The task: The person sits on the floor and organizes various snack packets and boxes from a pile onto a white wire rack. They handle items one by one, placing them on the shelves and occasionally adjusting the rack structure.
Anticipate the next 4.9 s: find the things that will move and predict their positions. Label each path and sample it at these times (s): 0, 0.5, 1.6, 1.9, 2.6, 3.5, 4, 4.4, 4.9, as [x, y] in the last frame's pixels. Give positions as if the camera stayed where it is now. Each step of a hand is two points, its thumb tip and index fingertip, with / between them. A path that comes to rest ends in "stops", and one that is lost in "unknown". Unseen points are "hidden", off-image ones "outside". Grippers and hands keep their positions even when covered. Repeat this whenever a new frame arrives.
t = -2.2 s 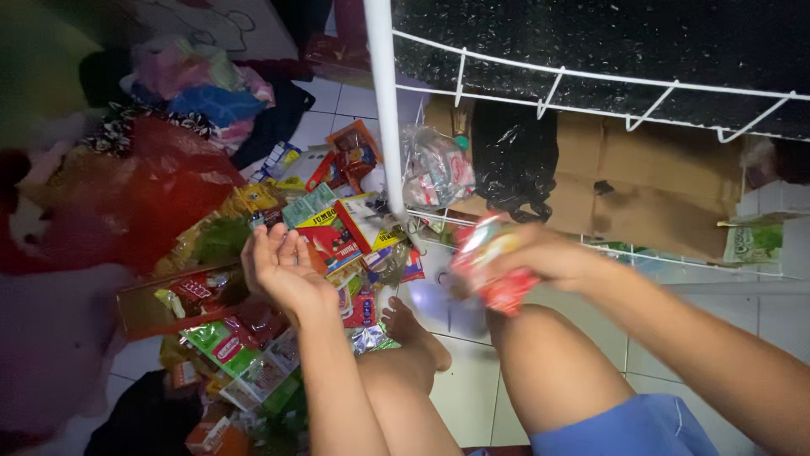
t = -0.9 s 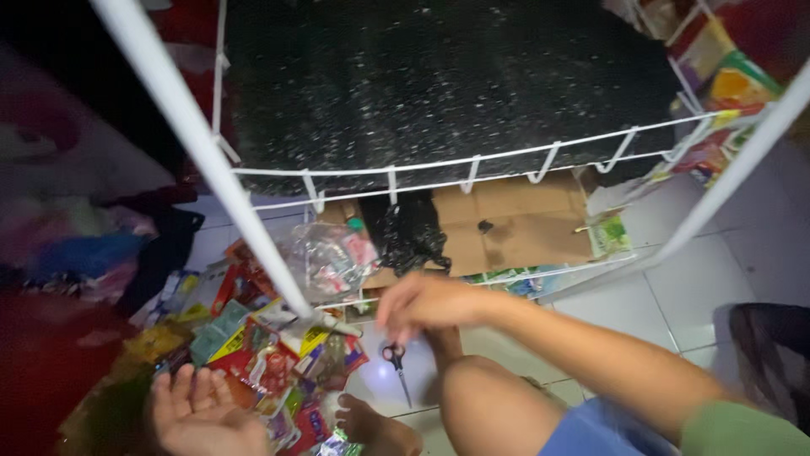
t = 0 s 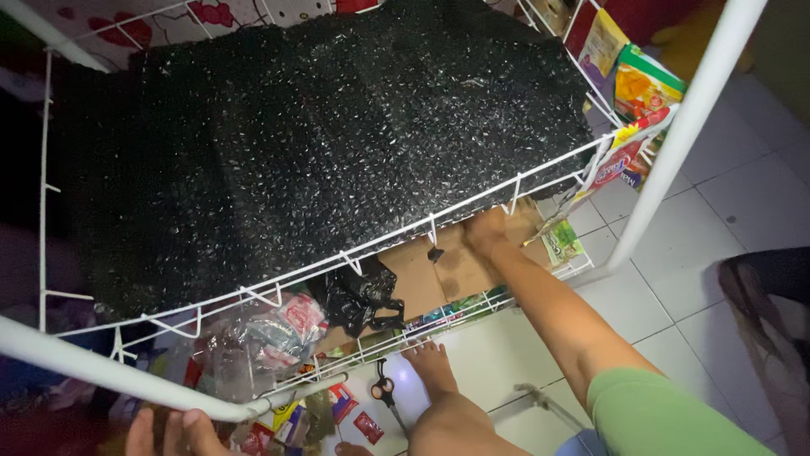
small light green sachet: [562, 241] [562, 241] [596, 266] [607, 273] [783, 191] [758, 110] [721, 108] [771, 89] [766, 180]
red and white sachet strip: [613, 167] [613, 167] [613, 167] [613, 167] [613, 167] [673, 232] outside [743, 186] [600, 187]
green and orange packet: [647, 86] [647, 86] [647, 86] [647, 86] [692, 131] [707, 40] [673, 44] [715, 19] hidden
left hand: [176, 410]/[134, 421] [222, 419]/[172, 436] [557, 322]/[550, 314] [557, 325]/[546, 319] [627, 327]/[606, 316] [639, 259]/[625, 270] outside/[805, 115] [747, 73]/[747, 97] [654, 104]/[619, 102]
right hand: [460, 221]/[465, 219] [453, 232]/[452, 233] [572, 258]/[562, 242] [591, 243]/[592, 245] [724, 122]/[683, 145] [732, 8]/[703, 43] [694, 11]/[676, 40] outside/[717, 22] [699, 129]/[685, 151]

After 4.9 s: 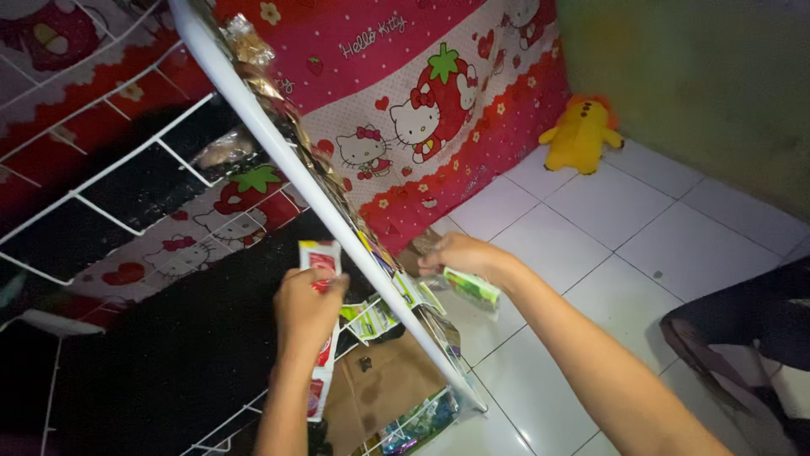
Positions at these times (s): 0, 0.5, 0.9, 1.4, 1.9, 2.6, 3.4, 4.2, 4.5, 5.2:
small light green sachet: [472, 289] [469, 325] [481, 317] [462, 336] [473, 329] [475, 326] outside hidden hidden hidden
red and white sachet strip: [323, 332] [326, 347] [324, 330] [333, 321] [318, 366] [291, 342] outside outside outside hidden
lime green and white sachet strip: [373, 317] [374, 323] [359, 303] [372, 294] [387, 299] [326, 298] outside outside outside hidden
left hand: [340, 277]/[332, 275] [354, 324]/[328, 286] [324, 289]/[309, 263] [336, 286]/[323, 261] [358, 296]/[341, 271] [280, 292]/[276, 267] outside/[112, 445] outside outside outside
right hand: [423, 264]/[429, 276] [418, 291]/[426, 305] [434, 276]/[437, 294] [427, 280]/[425, 298] [430, 284]/[427, 279] [417, 287]/[419, 286] outside outside outside outside

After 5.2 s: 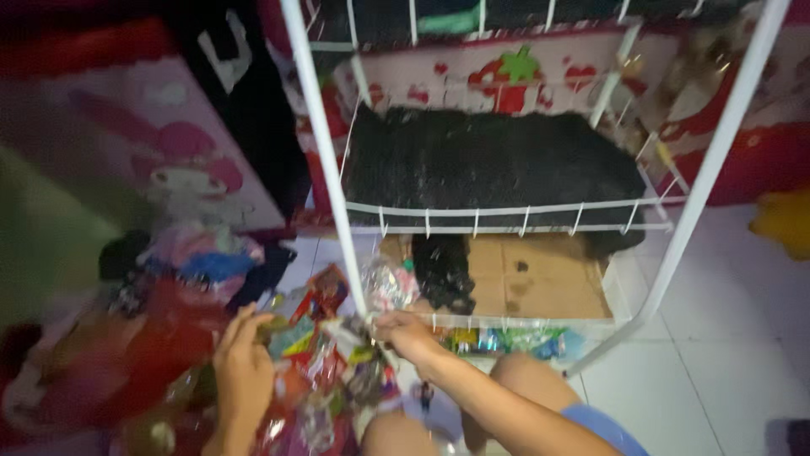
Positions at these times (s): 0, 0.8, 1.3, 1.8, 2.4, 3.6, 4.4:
black plastic bag: [443, 271] [437, 249] [446, 268] [455, 274] [462, 317] [405, 346] [414, 348]
left hand: [252, 348]/[265, 316] [381, 256]/[340, 251] [382, 249]/[347, 243] [364, 257]/[329, 254] [341, 268]/[311, 264] [322, 282]/[294, 284] [337, 266]/[308, 264]
right hand: [375, 333]/[375, 328] [420, 264]/[442, 242] [427, 266]/[448, 258] [447, 253]/[448, 260] [465, 300]/[471, 313] [430, 348]/[421, 354] [450, 226]/[463, 221]

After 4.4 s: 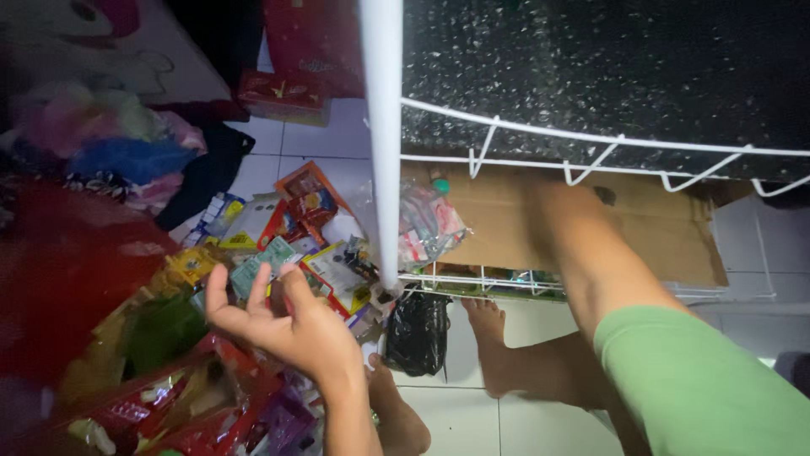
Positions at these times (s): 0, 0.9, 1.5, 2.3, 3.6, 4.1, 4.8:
small bottle of yellow liquid: hidden [438, 360] [393, 337] stops
left hand: [287, 270]/[221, 268] [272, 285]/[209, 286] [250, 296]/[190, 298] [430, 98]/[259, 24] outside outside unknown
right hand: [487, 148]/[506, 140] [426, 377]/[430, 368] [412, 376]/[397, 368] unknown

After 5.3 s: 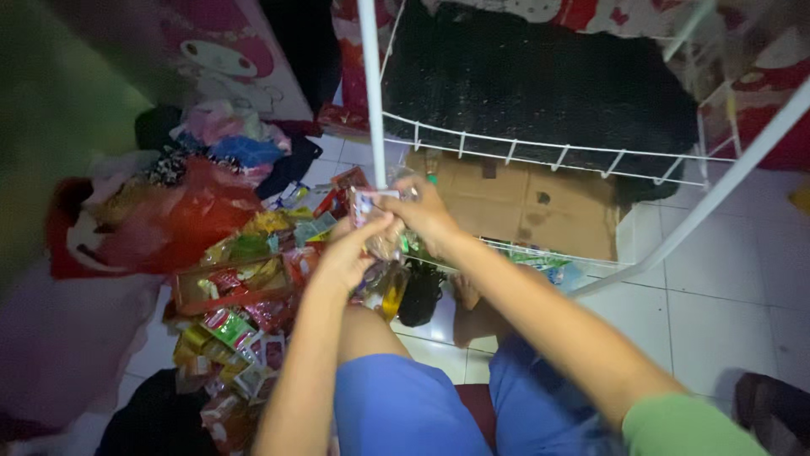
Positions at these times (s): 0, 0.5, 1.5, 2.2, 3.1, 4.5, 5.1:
clear snack bag with red label: [377, 218] [426, 291] hidden hidden hidden hidden hidden
left hand: [387, 217]/[387, 213] [390, 247]/[384, 243] [441, 91]/[466, 60] outside outside outside outside
right hand: [381, 199]/[391, 190] [420, 280]/[419, 283] [648, 129]/[643, 113] outside outside outside outside

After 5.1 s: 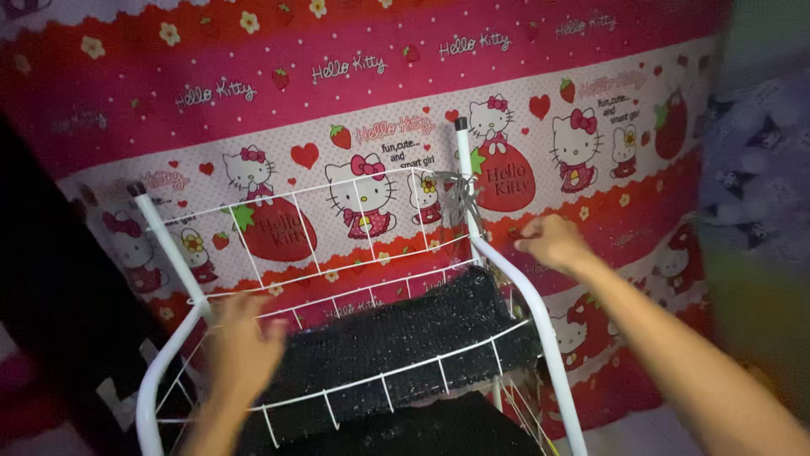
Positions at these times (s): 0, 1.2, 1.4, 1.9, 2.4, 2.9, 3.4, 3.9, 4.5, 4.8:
long clear plastic strip of snacks: [463, 209] [452, 200] [439, 211] [461, 200] [449, 196] [467, 192] [450, 215] [450, 210] [487, 235] [503, 239]
left hand: [279, 324]/[263, 301] [367, 352]/[347, 330] [367, 352]/[347, 330] [367, 354]/[348, 333] [370, 356]/[351, 333] [365, 352]/[345, 330] stops
right hand: [518, 246]/[528, 237] [471, 157]/[485, 158] [443, 193]/[460, 179] [493, 132]/[488, 135] [468, 115]/[466, 115] [493, 91]/[494, 94] [451, 203]/[476, 214] [458, 205]/[475, 207] [479, 185]/[482, 194] [506, 197]/[508, 207]

